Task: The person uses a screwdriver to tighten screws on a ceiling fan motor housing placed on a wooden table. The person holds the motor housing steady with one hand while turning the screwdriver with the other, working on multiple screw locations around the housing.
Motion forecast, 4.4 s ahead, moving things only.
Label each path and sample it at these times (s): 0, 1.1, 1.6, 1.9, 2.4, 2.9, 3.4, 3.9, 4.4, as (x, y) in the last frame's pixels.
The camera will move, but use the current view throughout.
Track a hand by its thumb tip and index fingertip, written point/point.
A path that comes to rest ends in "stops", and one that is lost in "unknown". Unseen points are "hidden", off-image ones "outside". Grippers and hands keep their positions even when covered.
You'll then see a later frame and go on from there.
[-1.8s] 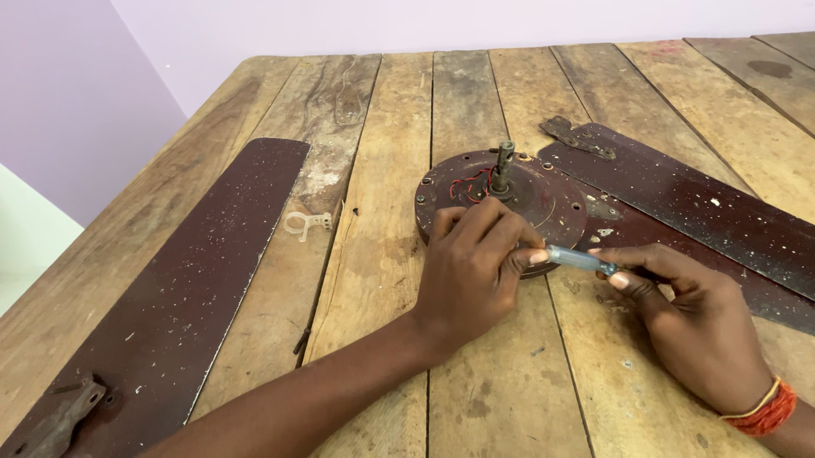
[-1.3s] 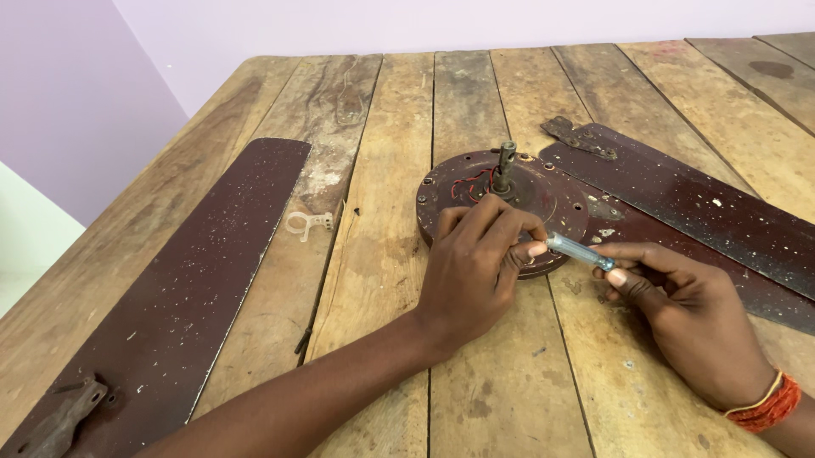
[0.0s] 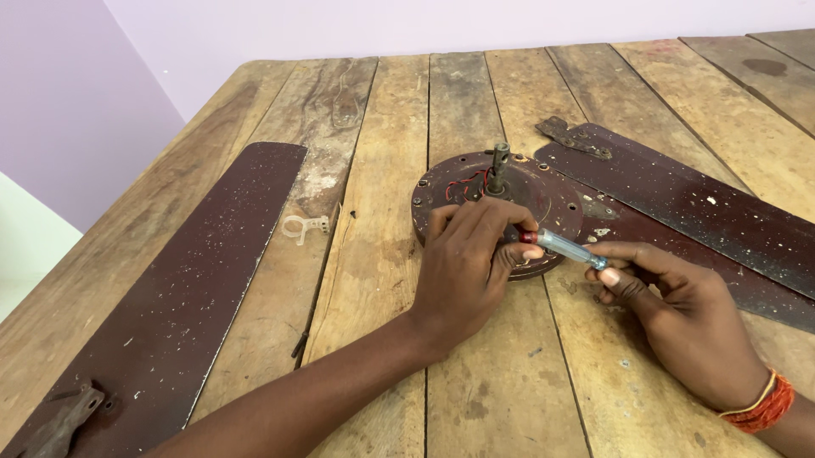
screwdriver with clear blue handle: (581, 254) (582, 259) (586, 263) (586, 265) (585, 281) (582, 277) (587, 272) (576, 261) (588, 287)
left hand: (539, 245)/(529, 229) (546, 255)/(537, 242) (540, 256)/(538, 247) (544, 260)/(541, 248) (528, 260)/(540, 259) (536, 260)/(541, 255) (580, 294)/(588, 277) (533, 276)/(559, 264) (546, 300)/(570, 281)
right hand: (610, 281)/(591, 252) (618, 288)/(592, 252) (622, 286)/(598, 260) (596, 292)/(603, 262) (606, 286)/(593, 298) (592, 275)/(592, 308) (590, 310)/(579, 286) (617, 280)/(612, 242) (622, 291)/(630, 313)

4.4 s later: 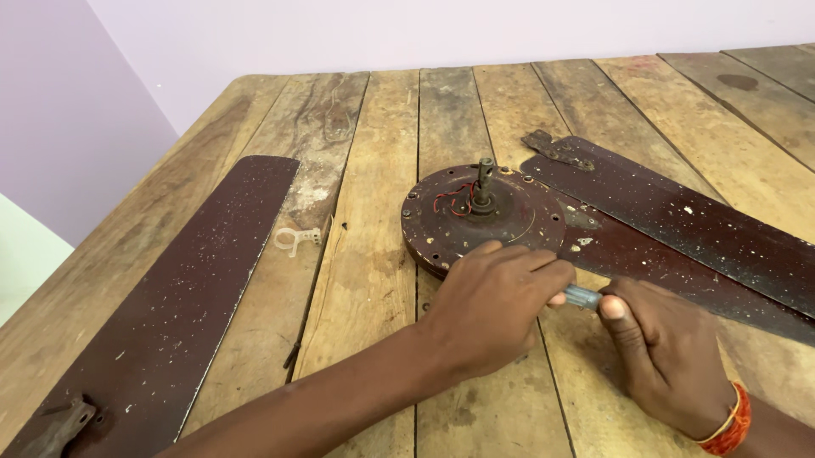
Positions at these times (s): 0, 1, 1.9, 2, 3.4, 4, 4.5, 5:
left hand: (532, 309)/(555, 290) (540, 309)/(546, 299) (538, 300)/(539, 306) (541, 302)/(540, 303) (527, 325)/(530, 308) (544, 303)/(531, 305) (531, 315)/(538, 313) (520, 325)/(532, 299)
right hand: (605, 299)/(615, 321) (602, 298)/(605, 314) (601, 283)/(583, 307) (595, 284)/(585, 313) (587, 293)/(588, 298) (593, 284)/(599, 336) (598, 300)/(591, 326) (606, 299)/(604, 337)

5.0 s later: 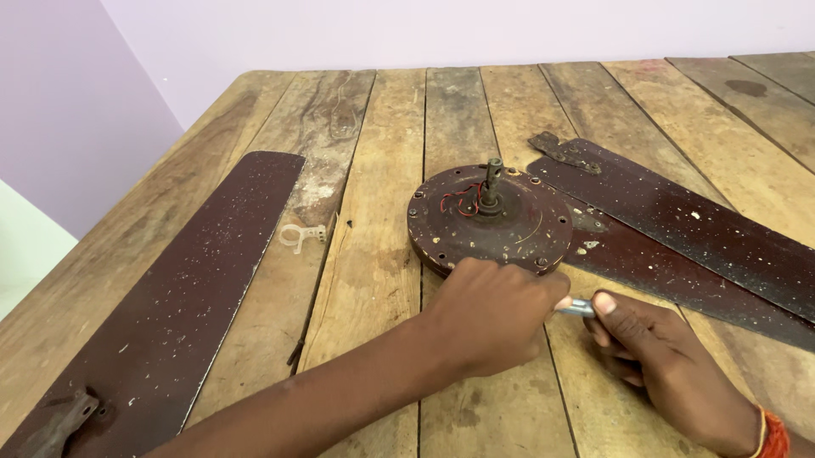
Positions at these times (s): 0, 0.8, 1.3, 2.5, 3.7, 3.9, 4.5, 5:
screwdriver with clear blue handle: (576, 308) (629, 240) (633, 259) (594, 298) (585, 287) (586, 288) (588, 282) (583, 280)
left hand: (522, 327)/(534, 302) (516, 237)/(492, 154) (513, 241)/(495, 155) (508, 234)/(489, 155) (525, 246)/(488, 153) (524, 247)/(490, 150) (524, 239)/(487, 152) (526, 240)/(490, 154)
right hand: (608, 303)/(605, 341) (650, 271)/(637, 263) (649, 257)/(609, 281) (589, 311)/(598, 300) (582, 301)/(587, 288) (582, 298)/(591, 291) (581, 293)/(595, 284) (584, 293)/(589, 276)

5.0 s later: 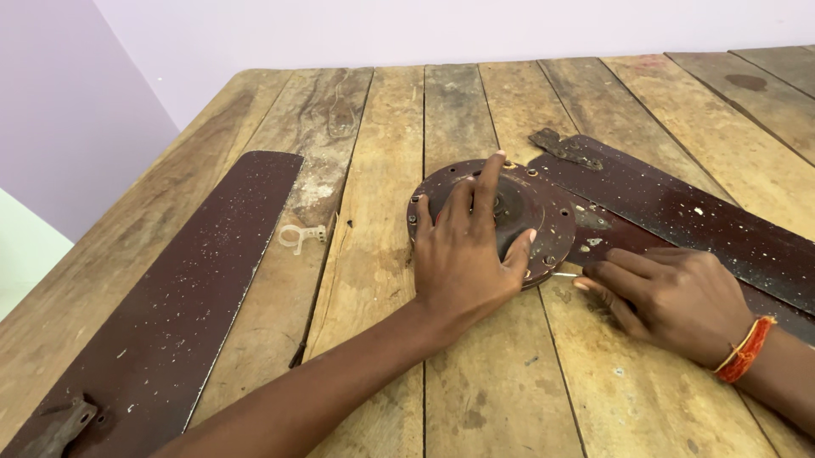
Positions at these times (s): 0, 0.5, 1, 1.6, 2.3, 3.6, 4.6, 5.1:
screwdriver with clear blue handle: (586, 279) (594, 273) (589, 270) (589, 271) (582, 257) (578, 278) (571, 265) (576, 275)
left hand: (528, 239)/(490, 152) (538, 233)/(493, 144) (504, 203)/(475, 165) (496, 191)/(463, 167) (491, 186)/(460, 209) (502, 195)/(472, 164) (487, 189)/(464, 180) (497, 193)/(465, 165)
right hand: (587, 292)/(591, 275) (591, 281)/(597, 271) (585, 281)/(598, 272) (582, 276)/(585, 271) (576, 262)/(582, 285) (572, 290)/(588, 292) (564, 272)/(566, 284) (576, 283)/(579, 280)

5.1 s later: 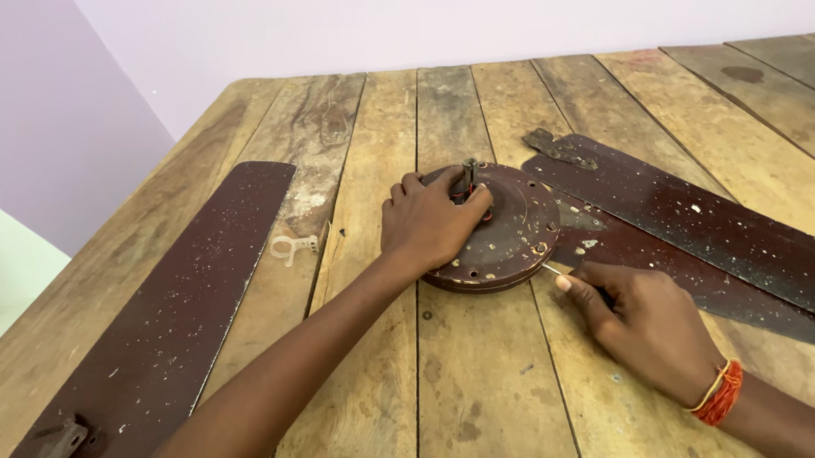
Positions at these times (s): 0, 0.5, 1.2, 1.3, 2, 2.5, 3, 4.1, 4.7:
screwdriver with clear blue handle: (570, 279) (560, 287) (556, 278) (554, 275) (546, 267) (554, 280) (559, 273) (554, 263) (551, 260)
left hand: (487, 198)/(455, 171) (489, 188)/(461, 168) (479, 189)/(444, 171) (475, 188)/(447, 177) (466, 188)/(443, 181) (482, 194)/(448, 174) (489, 195)/(458, 174) (473, 185)/(450, 174) (470, 185)/(442, 173)
right hand: (569, 287)/(573, 284) (555, 297)/(572, 312) (548, 279)/(551, 278) (547, 280)/(553, 285) (536, 269)/(549, 301) (553, 289)/(565, 301) (576, 288)/(584, 294) (543, 258)/(563, 299) (540, 258)/(555, 297)

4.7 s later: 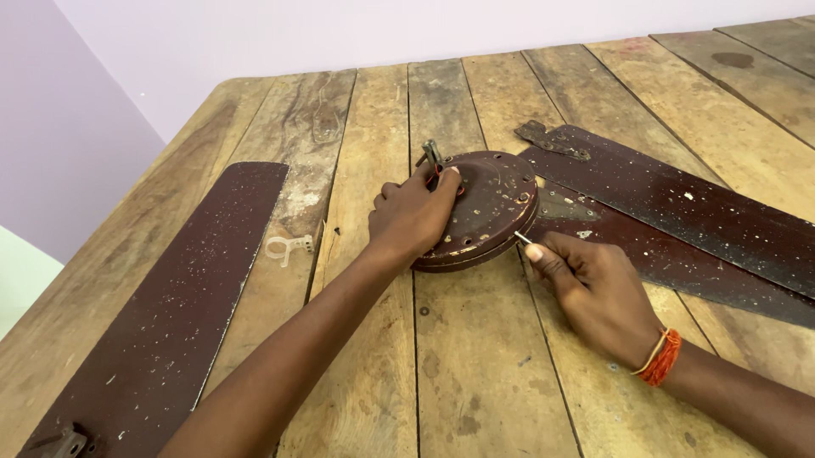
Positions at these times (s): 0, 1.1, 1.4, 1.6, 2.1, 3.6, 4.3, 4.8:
screwdriver with clear blue handle: (539, 248) (545, 266) (568, 274) (579, 272) (553, 283) (562, 236) (570, 252) (553, 276)
left hand: (456, 175)/(429, 164) (473, 181)/(441, 161) (475, 182)/(440, 162) (476, 186)/(438, 165) (453, 210)/(403, 184) (411, 202)/(380, 182) (373, 202)/(385, 208) (383, 217)/(367, 220)
right hand: (527, 246)/(544, 285) (538, 270)/(552, 285) (561, 282)/(572, 287) (546, 269)/(558, 246) (543, 287)/(559, 286) (526, 228)/(531, 274) (555, 252)/(548, 256) (559, 281)/(553, 288)

